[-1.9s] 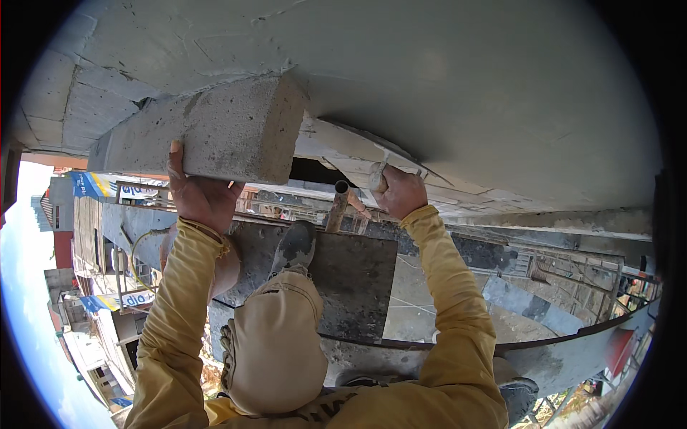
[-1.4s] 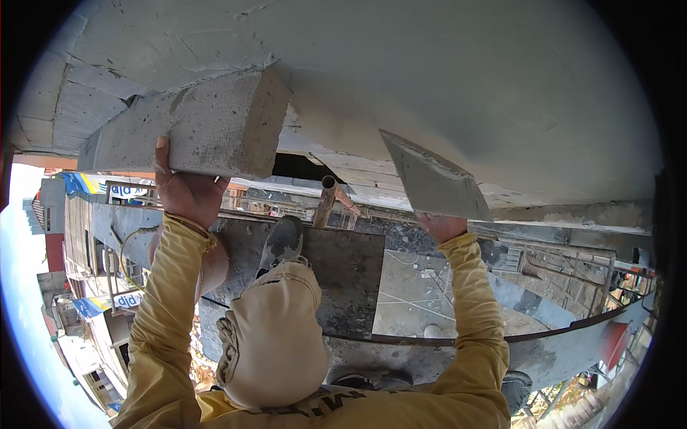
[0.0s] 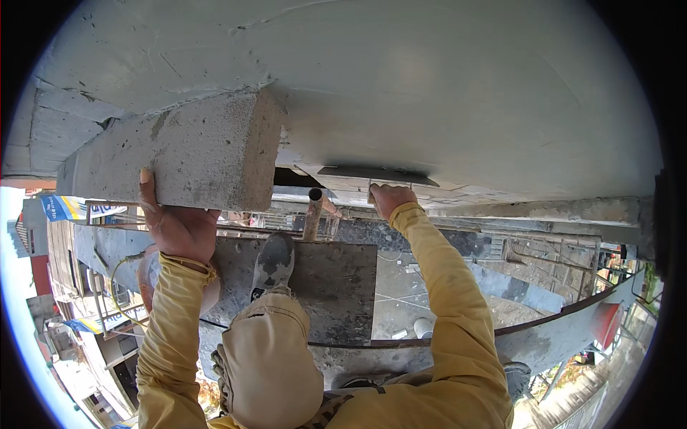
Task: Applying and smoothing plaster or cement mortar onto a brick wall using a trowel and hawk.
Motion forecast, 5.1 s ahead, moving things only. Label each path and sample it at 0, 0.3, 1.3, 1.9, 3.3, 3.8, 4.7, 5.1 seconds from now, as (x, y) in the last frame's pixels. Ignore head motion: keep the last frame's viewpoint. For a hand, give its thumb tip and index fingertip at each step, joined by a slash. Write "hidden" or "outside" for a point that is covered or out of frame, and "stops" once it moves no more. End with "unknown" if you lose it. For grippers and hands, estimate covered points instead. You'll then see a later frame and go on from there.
rectangular metal plastering trowel with wooden handle: (376, 178) (364, 169) (504, 136) (364, 124) (294, 90) hidden (67, 44) hidden
left hand: (145, 171)/(179, 148) (147, 167)/(183, 146) (151, 161)/(181, 145) (148, 165)/(181, 149) (174, 167)/(205, 154) (175, 163)/(204, 153) (196, 166)/(221, 153) (187, 164)/(216, 152)
right hand: (375, 198)/(379, 193) (360, 193)/(365, 186) (409, 193)/(418, 185) (321, 165)/(329, 154) (290, 161)/(293, 122) (268, 25)/outside (59, 134)/(71, 113) outside

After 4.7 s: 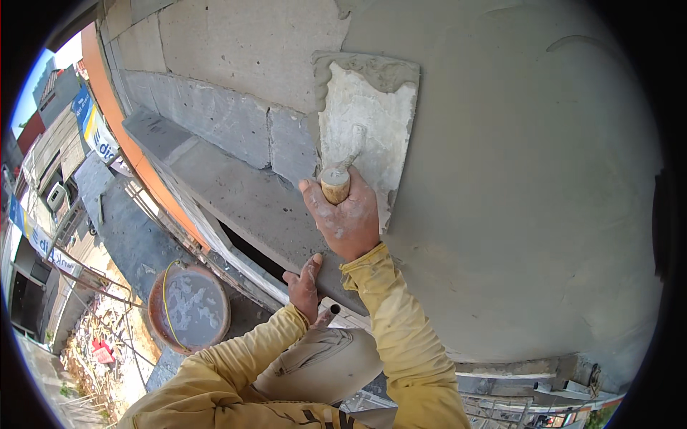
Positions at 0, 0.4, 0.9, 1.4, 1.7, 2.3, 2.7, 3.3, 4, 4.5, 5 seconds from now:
rectangular metal plastering trowel with wooden handle: (360, 145) (536, 239) (378, 237) (443, 120) hidden (419, 16) (537, 165) (443, 17) hidden hidden (531, 328)
left hand: (307, 257)/(313, 254) (306, 253)/(311, 251) (311, 255)/(314, 252) (306, 249)/(304, 253) (309, 248)/(305, 251) (310, 251)/(317, 249) (314, 251)/(308, 255) (311, 250)/(306, 254) (304, 249)/(306, 242) (310, 249)/(315, 244) (400, 348)/(418, 331)
right hand: (304, 186)/(321, 186) (464, 262)/(477, 264) (359, 273)/(370, 258) (397, 171)/(412, 161) (584, 100)/(600, 114) (336, 58)/(362, 82) (475, 213)/(489, 217) (376, 61)/(399, 48) unknown

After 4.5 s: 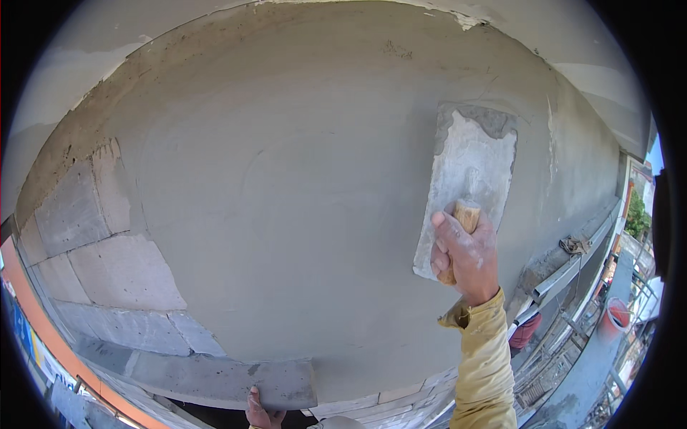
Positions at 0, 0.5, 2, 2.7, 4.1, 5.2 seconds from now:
rectangular metal plastering trowel with wooden handle: (467, 195) (425, 321) (212, 53) (204, 75) (174, 134) (224, 108)
left hand: (255, 389)/(261, 385) (356, 408)/(356, 389) (214, 47)/(179, 48) (197, 73)/(174, 71) (170, 130)/(150, 150) (215, 92)/(219, 92)
right hand: (433, 213)/(441, 226) (388, 358)/(392, 357) (368, 405)/(362, 381) (396, 384)/(382, 363) (391, 369)/(382, 349) (407, 368)/(401, 346)

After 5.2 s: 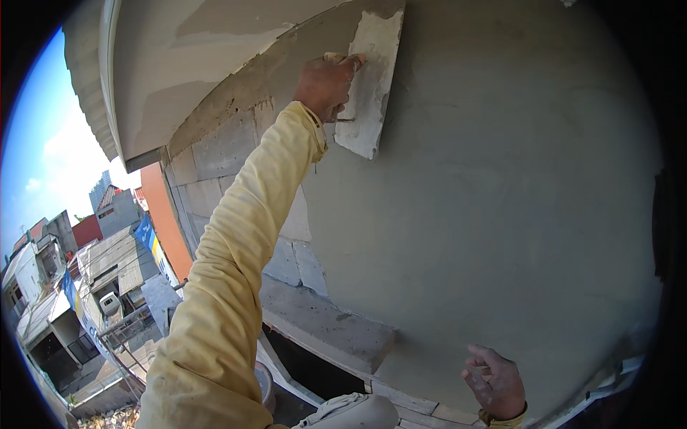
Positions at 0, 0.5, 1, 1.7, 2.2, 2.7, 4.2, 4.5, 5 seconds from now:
rectangular metal plastering trowel with wooden handle: (365, 82) (530, 119) (444, 10) (456, 82) (361, 67) (496, 61) (530, 139) (581, 40) (495, 10)
left hand: (355, 68)/(361, 69) (530, 90)/(508, 102) (440, 10)/(412, 3) (451, 86)/(421, 79) (356, 53)/(349, 69) (487, 41)/(485, 55) (525, 126)/(502, 106) (583, 41)/(558, 23) (497, 4)/outside
right hand: (465, 372)/(475, 349) (487, 383)/(504, 354) (498, 384)/(515, 358) (502, 381)/(516, 357) (510, 388)/(526, 363) (555, 398)/(569, 369) (560, 399)/(577, 372) (559, 407)/(580, 376) (566, 405)/(585, 378)

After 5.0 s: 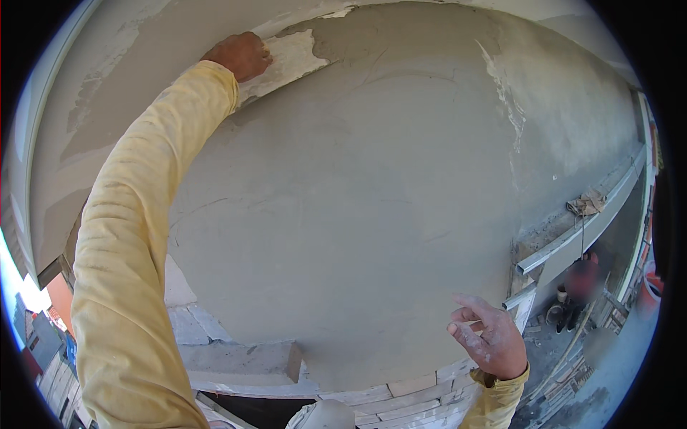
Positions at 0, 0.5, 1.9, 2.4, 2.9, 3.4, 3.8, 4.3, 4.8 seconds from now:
rectangular metal plastering trowel with wooden handle: (270, 64) (137, 171) (298, 99) (410, 95) (311, 125) (487, 172) (446, 108) (386, 100) (243, 141)
left hand: (270, 59)/(251, 57) (135, 164)/(123, 167) (291, 78)/(286, 97) (401, 76)/(389, 85) (325, 125)/(305, 130) (487, 146)/(480, 174) (485, 91)/(467, 101) (422, 87)/(399, 90) (247, 116)/(239, 129)
right hand: (452, 329)/(461, 301) (437, 332)/(446, 305) (480, 327)/(483, 298) (485, 332)/(492, 297) (476, 329)/(483, 298) (501, 332)/(511, 296) (501, 331)/(510, 295) (497, 330)/(505, 299) (485, 327)/(492, 299)

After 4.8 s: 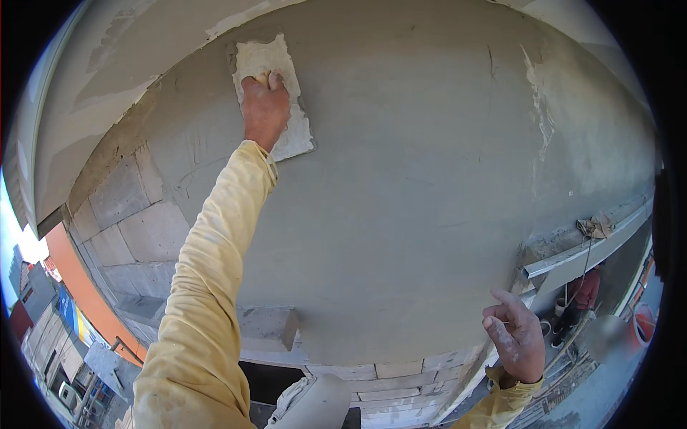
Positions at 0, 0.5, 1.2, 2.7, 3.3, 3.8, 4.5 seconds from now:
rectangular metal plastering trowel with wooden handle: (270, 99) (184, 169) (489, 129) (181, 157) (197, 157) (126, 201) (210, 112)
left hand: (279, 74)/(268, 86) (189, 142)/(192, 154) (526, 144)/(509, 132) (172, 144)/(178, 142) (179, 153)/(185, 159) (114, 194)/(122, 200) (190, 91)/(195, 109)
right hand: (487, 320)/(497, 294) (479, 320)/(489, 294) (491, 329)/(503, 295) (461, 316)/(471, 295) (447, 314)/(457, 291) (458, 313)/(467, 291) (460, 312)/(468, 291)

